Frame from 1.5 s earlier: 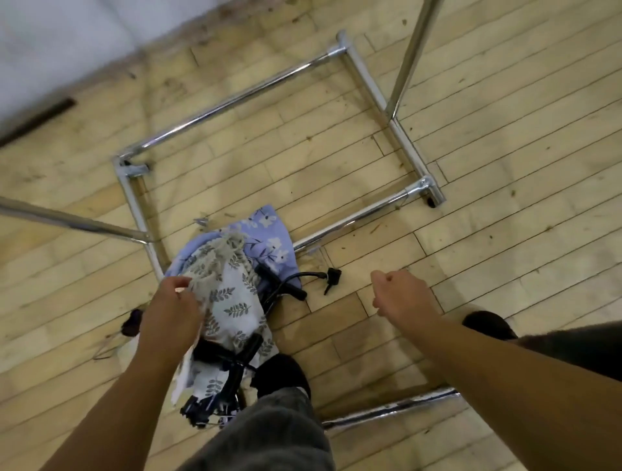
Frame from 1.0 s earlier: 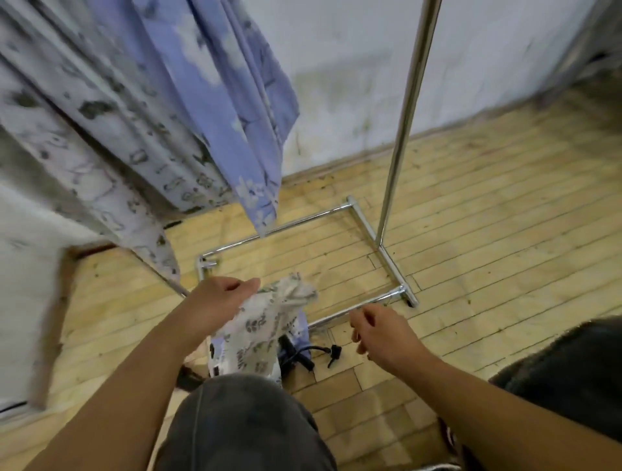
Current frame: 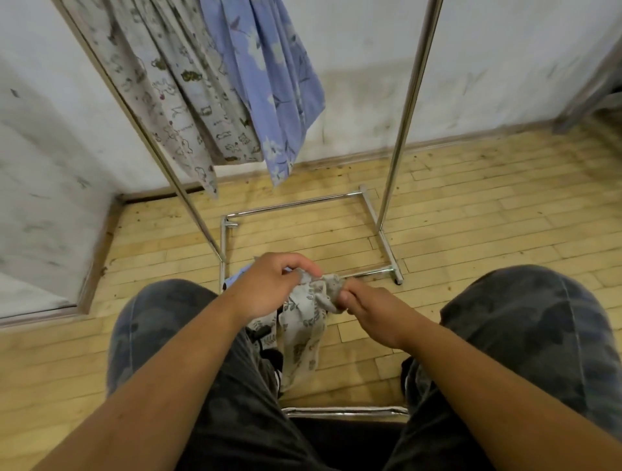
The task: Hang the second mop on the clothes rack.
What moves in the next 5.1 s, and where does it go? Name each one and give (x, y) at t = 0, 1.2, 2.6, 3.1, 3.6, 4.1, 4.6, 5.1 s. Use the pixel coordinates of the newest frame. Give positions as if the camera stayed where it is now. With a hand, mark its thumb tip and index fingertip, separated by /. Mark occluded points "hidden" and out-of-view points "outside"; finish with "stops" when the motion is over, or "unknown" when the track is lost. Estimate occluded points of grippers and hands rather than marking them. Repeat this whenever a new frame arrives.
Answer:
white leaf-print drawstring bag: (304, 320) (327, 301) (324, 312) (295, 308) (300, 305) (322, 328) (328, 334) (363, 360)
black hand air pump: (224, 257) (224, 257) (224, 257) (226, 276) (226, 272) (233, 250) (246, 257) (405, 275)
left hand: (298, 265)/(319, 272) (295, 305)/(319, 252) (270, 305)/(270, 302) (260, 332)/(249, 327) (260, 330)/(260, 318) (270, 301)/(266, 288) (290, 300)/(289, 280) (353, 318)/(353, 302)
right hand: (340, 292)/(340, 302) (342, 296)/(341, 271) (331, 319)/(334, 271) (314, 318)/(307, 285) (312, 321)/(311, 272) (336, 329)/(320, 287) (348, 330)/(324, 302) (381, 340)/(365, 306)

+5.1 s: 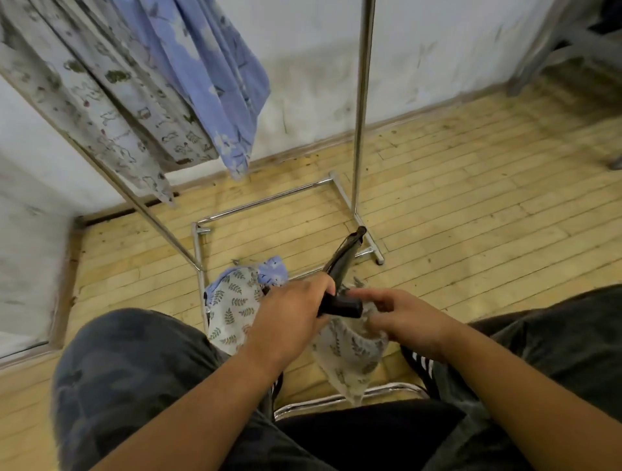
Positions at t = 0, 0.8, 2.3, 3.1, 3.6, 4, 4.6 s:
white leaf-print drawstring bag: (348, 350) (351, 350) (349, 326) (340, 306) (352, 317) (341, 335) (342, 332)
black hand air pump: (338, 270) (398, 257) (433, 237) (427, 221) (397, 269) (408, 276) (406, 277)
left hand: (333, 309)/(330, 293) (347, 318)/(360, 308) (328, 330)/(325, 298) (314, 320)/(310, 252) (341, 311)/(341, 285) (339, 301)/(329, 273) (331, 285)/(327, 286)
right hand: (364, 326)/(344, 295) (356, 268)/(343, 285) (370, 247)/(356, 254) (355, 291)/(354, 284) (362, 295)/(373, 276) (335, 306)/(335, 286) (335, 304)/(333, 288)

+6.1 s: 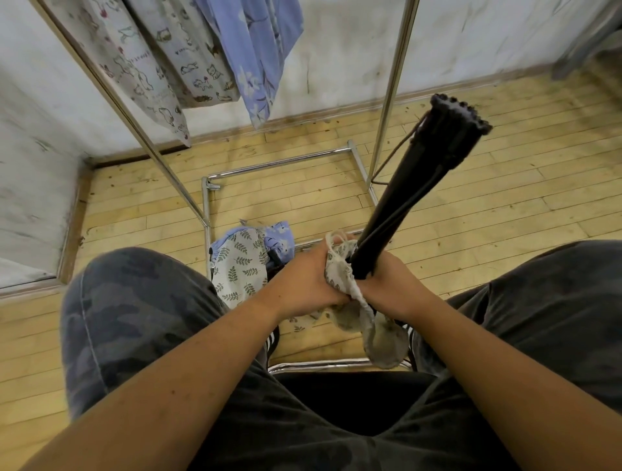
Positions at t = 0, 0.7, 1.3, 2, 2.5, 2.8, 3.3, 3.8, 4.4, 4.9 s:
white leaf-print drawstring bag: (364, 311) (359, 286) (353, 291) (355, 295) (357, 294) (356, 296) (351, 302) (339, 288) (339, 281) (345, 287)
black hand air pump: (394, 209) (371, 188) (378, 226) (370, 227) (367, 226) (362, 230) (349, 242) (366, 245) (373, 253) (370, 259)
left hand: (354, 292)/(354, 239) (345, 272)/(339, 231) (347, 279)/(344, 247) (346, 280)/(344, 254) (341, 270)/(347, 257) (338, 247)/(351, 255) (334, 249)/(345, 258) (333, 233)/(325, 261) (328, 226)/(326, 239) (335, 260)/(323, 252)
right hand: (335, 273)/(333, 256) (369, 262)/(356, 232) (367, 243)/(353, 228) (346, 258)/(342, 238) (347, 258)/(346, 240) (343, 263)/(340, 244) (335, 276)/(332, 249) (344, 272)/(344, 253) (353, 265)/(366, 255) (348, 264)/(359, 254)

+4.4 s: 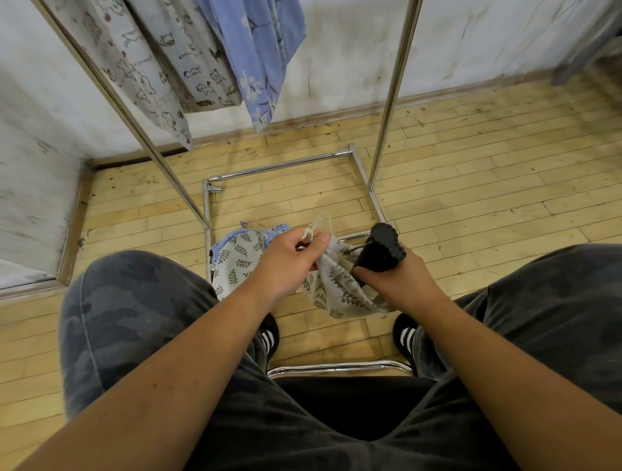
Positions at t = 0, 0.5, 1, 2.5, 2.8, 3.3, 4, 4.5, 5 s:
white leaf-print drawstring bag: (340, 285) (346, 291) (340, 292) (348, 285) (352, 278) (351, 279) (342, 289) (341, 297) (335, 295)
black hand air pump: (374, 257) (371, 263) (363, 271) (337, 275) (331, 268) (341, 275) (339, 276) (331, 278) (332, 277)
left hand: (329, 230)/(327, 243) (336, 263)/(324, 256) (321, 240)/(328, 240) (331, 245)/(332, 251) (326, 239)/(326, 246) (337, 250)/(333, 257) (337, 259)/(330, 265) (333, 269)/(335, 259) (339, 260)/(340, 257)
right hand: (354, 269)/(367, 259) (349, 268)/(360, 258) (351, 280)/(350, 253) (378, 261)/(367, 242) (382, 251)/(378, 247) (373, 250)/(373, 237) (355, 254)/(342, 245) (348, 263)/(335, 247) (341, 268)/(329, 254)

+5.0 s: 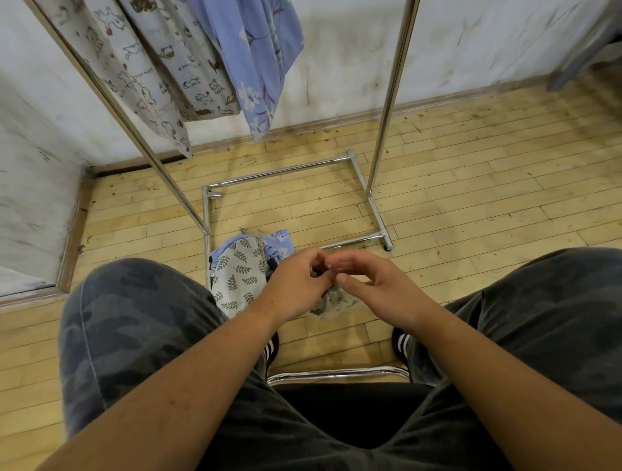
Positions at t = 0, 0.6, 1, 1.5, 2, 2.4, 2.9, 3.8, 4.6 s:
white leaf-print drawstring bag: (333, 301) (334, 309) (328, 306) (327, 312) (332, 314) (326, 318) (331, 330) (330, 314) (322, 324)
black hand air pump: (330, 284) (331, 283) (332, 282) (333, 293) (334, 297) (330, 301) (328, 309) (334, 295) hidden
left hand: (338, 267)/(338, 264) (333, 272)/(335, 257) (324, 271)/(335, 246) (340, 273)/(351, 244) (344, 259)/(358, 242) (343, 263)/(363, 243) (354, 265)/(376, 253) (332, 258)/(327, 264) (354, 265)/(351, 277)
right hand: (339, 274)/(327, 260) (333, 281)/(319, 267) (342, 273)/(333, 268) (334, 272)/(327, 253) (332, 269)/(328, 264) (330, 282)/(324, 272) (330, 298)/(326, 293) (342, 278)/(335, 282) (332, 283)/(325, 280)

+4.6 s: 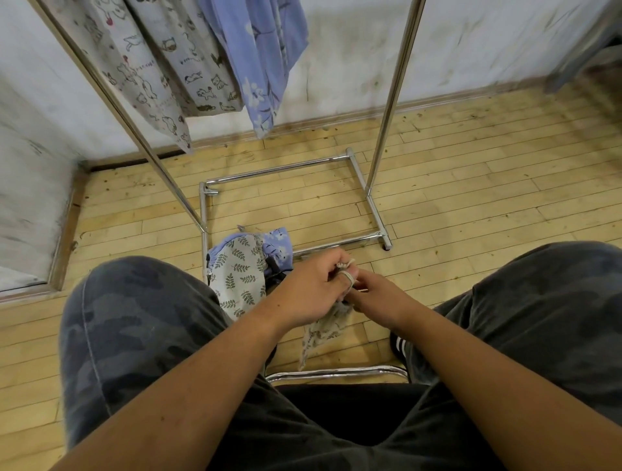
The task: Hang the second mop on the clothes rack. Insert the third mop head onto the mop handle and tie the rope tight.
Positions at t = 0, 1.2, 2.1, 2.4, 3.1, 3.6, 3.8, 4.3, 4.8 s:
white leaf-print drawstring bag: (326, 325) (333, 298) (360, 247) (357, 187) (320, 17) outside outside outside outside
black hand air pump: hidden hidden (355, 203) (355, 103) outside outside outside outside outside
left hand: (359, 266)/(356, 278) (344, 251)/(345, 255) (340, 178)/(338, 183) (342, 30)/(339, 41) outside outside outside outside outside
right hand: (336, 284)/(329, 280) (332, 266)/(327, 255) (373, 170)/(367, 176) (382, 32)/(377, 32) outside outside outside outside (301, 36)/(298, 30)

